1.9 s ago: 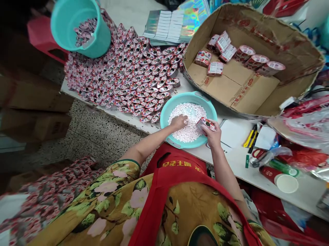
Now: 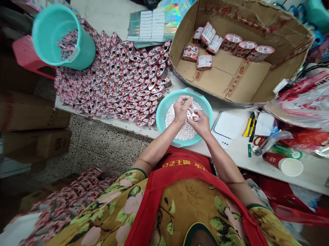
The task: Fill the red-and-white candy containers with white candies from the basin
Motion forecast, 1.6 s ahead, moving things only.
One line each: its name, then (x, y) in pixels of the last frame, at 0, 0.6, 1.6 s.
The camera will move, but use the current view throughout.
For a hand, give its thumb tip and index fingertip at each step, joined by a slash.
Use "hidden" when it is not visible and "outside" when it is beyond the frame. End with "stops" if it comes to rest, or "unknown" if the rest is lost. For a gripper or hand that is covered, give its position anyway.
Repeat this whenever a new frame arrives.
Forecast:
left hand: (193, 96)/(189, 100) (197, 95)/(193, 101) (191, 127)/(188, 123)

